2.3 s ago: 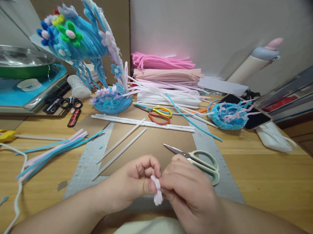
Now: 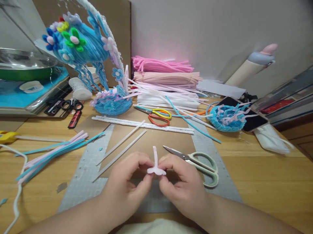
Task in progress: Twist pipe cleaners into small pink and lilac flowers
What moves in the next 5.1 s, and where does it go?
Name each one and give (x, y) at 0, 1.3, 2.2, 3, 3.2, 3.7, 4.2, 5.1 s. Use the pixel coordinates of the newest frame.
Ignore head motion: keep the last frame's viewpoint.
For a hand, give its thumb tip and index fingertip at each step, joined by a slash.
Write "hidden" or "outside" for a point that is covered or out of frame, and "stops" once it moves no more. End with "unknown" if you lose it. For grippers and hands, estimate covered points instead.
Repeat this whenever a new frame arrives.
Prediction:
left hand: (150, 174)/(155, 173) (151, 175)/(147, 187) (154, 173)/(153, 183) (151, 173)/(150, 182) (150, 174)/(149, 184) (149, 177)/(146, 187) (154, 170)/(155, 182) (153, 166)/(151, 178)
right hand: (161, 176)/(157, 176) (158, 175)/(164, 185) (159, 172)/(163, 178) (157, 173)/(162, 182) (157, 173)/(160, 182) (157, 177)/(164, 184) (157, 171)/(157, 177) (155, 169)/(153, 178)

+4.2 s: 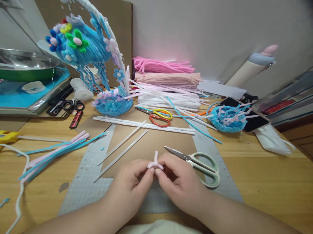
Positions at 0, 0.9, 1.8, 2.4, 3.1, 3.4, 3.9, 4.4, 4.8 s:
small pale pink pipe cleaner flower: (156, 165) (153, 166) (154, 169) (157, 170) (158, 165) (157, 166) (158, 169) (157, 168) (160, 176)
left hand: (155, 170)/(156, 182) (154, 166)/(152, 178) (158, 169)/(156, 181) (155, 164)/(153, 175) (154, 164)/(151, 175) (157, 164)/(155, 168) (158, 165)/(154, 169) (158, 166)/(154, 170) (162, 170)/(157, 174)
right hand: (158, 170)/(158, 177) (156, 169)/(155, 178) (157, 169)/(159, 181) (160, 165)/(162, 175) (154, 167)/(159, 178) (153, 168)/(160, 178) (153, 167)/(156, 167) (152, 167)/(157, 168) (156, 170)/(160, 170)

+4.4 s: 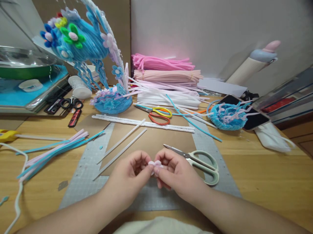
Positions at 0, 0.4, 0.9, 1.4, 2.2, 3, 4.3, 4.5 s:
small pale pink pipe cleaner flower: (156, 166) (159, 174) (161, 176) (159, 166) (153, 159) (152, 167) (154, 166) (155, 165)
left hand: (157, 164)/(153, 168) (162, 168)/(156, 173) (163, 168)/(159, 175) (159, 163)/(155, 166) (154, 158)/(149, 167) (156, 163)/(149, 164) (159, 163)/(155, 164) (157, 162)/(153, 166)
right hand: (151, 165)/(156, 166) (155, 168)/(159, 168) (159, 170)/(160, 170) (158, 161)/(160, 160) (160, 155)/(159, 154) (154, 167)/(155, 165) (149, 166)/(154, 167) (151, 164)/(155, 166)

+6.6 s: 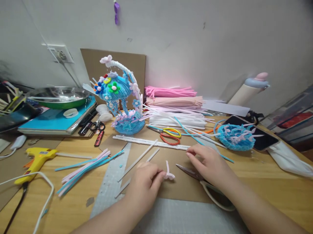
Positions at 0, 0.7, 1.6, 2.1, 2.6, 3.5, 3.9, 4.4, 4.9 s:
small pale pink pipe cleaner flower: (169, 175) (168, 162) stops
white pipe cleaner: hidden hidden (203, 117) (201, 163) (210, 186) (212, 180) (209, 184) (209, 182) (207, 182)
left hand: (162, 174)/(168, 174) (159, 176)/(162, 154) (154, 167)/(149, 146) (164, 174)/(168, 185) (172, 191)/(174, 201) (169, 172)/(174, 166) (172, 181)/(176, 182) (173, 182)/(172, 188) (167, 183)/(170, 187)
right hand: (189, 153)/(187, 155) (183, 124)/(181, 123) (204, 117)/(200, 119) (212, 161)/(205, 155) (185, 188)/(180, 192) (190, 175)/(187, 180) (188, 182)/(186, 187) (186, 181)/(184, 186) (185, 185)/(182, 188)

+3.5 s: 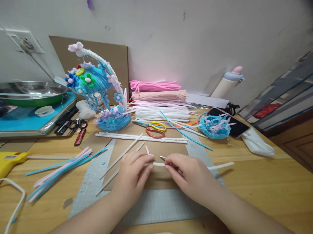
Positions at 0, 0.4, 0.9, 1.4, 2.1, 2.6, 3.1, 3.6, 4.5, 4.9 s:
white pipe cleaner: (188, 168) (186, 172) (186, 170) (184, 170) (183, 170) (187, 174) (185, 174) (185, 171) (180, 172) (182, 175)
left hand: (150, 165)/(155, 159) (152, 173)/(157, 173) (154, 173)/(153, 180) (148, 176)/(151, 179) (152, 176)/(148, 182) (147, 180)/(147, 187) (147, 184)/(148, 191) (148, 178)/(148, 185) (148, 186)/(150, 193) (149, 178)/(148, 185)
right hand: (169, 166)/(167, 170) (167, 172)/(166, 177) (165, 172)/(163, 176) (165, 175)/(162, 179) (162, 176)/(159, 180) (155, 188)/(157, 195) (158, 181)/(158, 188) (159, 190)/(154, 193) (160, 176)/(156, 181) (159, 189)/(160, 198)

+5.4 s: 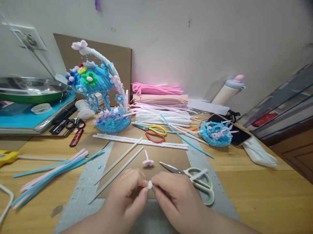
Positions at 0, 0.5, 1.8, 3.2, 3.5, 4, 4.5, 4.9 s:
white pipe cleaner: (185, 182) (185, 181) (173, 181) hidden hidden hidden hidden hidden
right hand: (155, 186)/(154, 197) (157, 199)/(159, 210) (157, 191)/(159, 203) unknown

